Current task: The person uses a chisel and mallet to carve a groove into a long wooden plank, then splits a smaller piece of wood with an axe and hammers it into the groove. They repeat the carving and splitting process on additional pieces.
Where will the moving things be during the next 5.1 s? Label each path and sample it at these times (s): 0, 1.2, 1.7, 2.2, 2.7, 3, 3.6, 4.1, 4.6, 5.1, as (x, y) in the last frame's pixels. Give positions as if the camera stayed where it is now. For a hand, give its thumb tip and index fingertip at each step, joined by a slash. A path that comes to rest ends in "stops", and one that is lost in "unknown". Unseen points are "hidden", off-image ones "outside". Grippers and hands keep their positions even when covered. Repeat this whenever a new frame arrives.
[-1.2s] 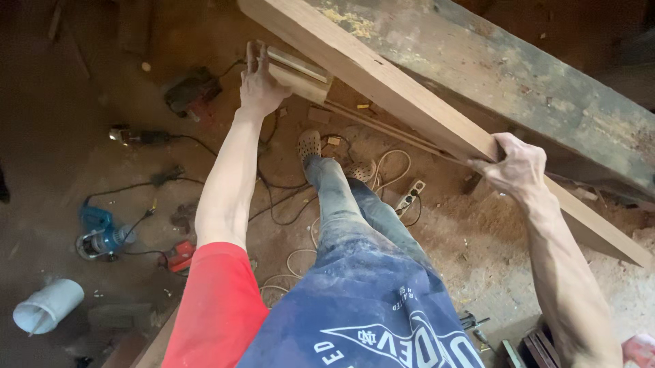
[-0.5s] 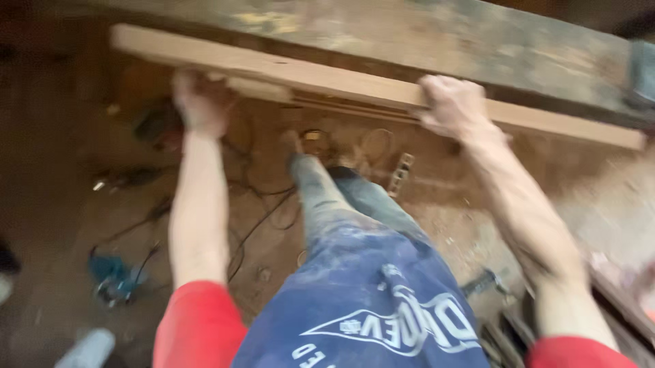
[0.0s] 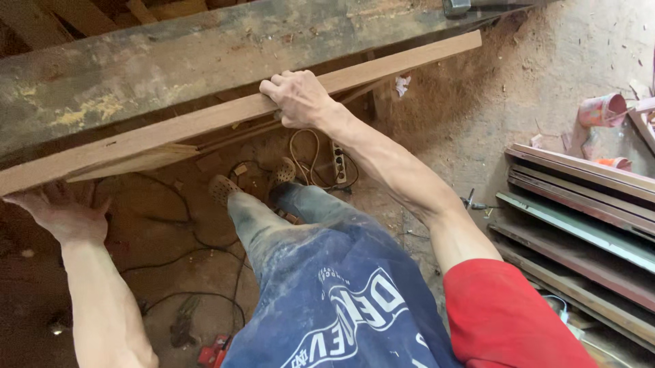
long wooden plank: (251, 107) (295, 137) (300, 133) (290, 132) (289, 129) (298, 132) (265, 110) (239, 83) (245, 81) (231, 85)
axe with wooden handle: (471, 5) (471, 5) (471, 5) (471, 5) (471, 5) (471, 5) (471, 5) (491, 2) (511, 68) (452, 78)
left hand: (14, 207)/(32, 179) (110, 161)/(130, 148) (107, 163)/(132, 149) (115, 157)/(136, 150) (167, 162)/(132, 129) (164, 156)/(152, 137) (200, 141)/(170, 125) (291, 91)/(267, 65) (295, 89)/(269, 63) (288, 94)/(270, 65)
right hand: (284, 108)/(270, 92) (240, 150)/(239, 120) (241, 149)/(244, 123) (235, 148)/(233, 120) (243, 147)/(238, 116) (203, 107)/(205, 83) (329, 72)/(336, 58) (467, 38)/outside (487, 85)/(486, 72) (423, 96)/(441, 77)

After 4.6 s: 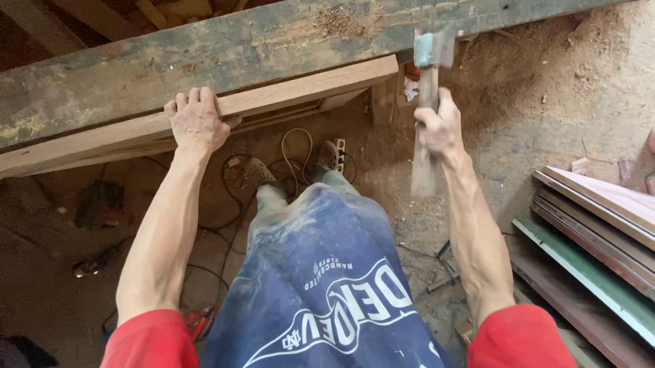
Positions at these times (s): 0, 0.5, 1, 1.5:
long wooden plank: (184, 119) (175, 122) stops
axe with wooden handle: (428, 97) (373, 108) (367, 102) (365, 114)
right hand: (420, 110)/(424, 95) (363, 122)/(383, 101) (359, 114)/(378, 96) (359, 124)/(378, 108)

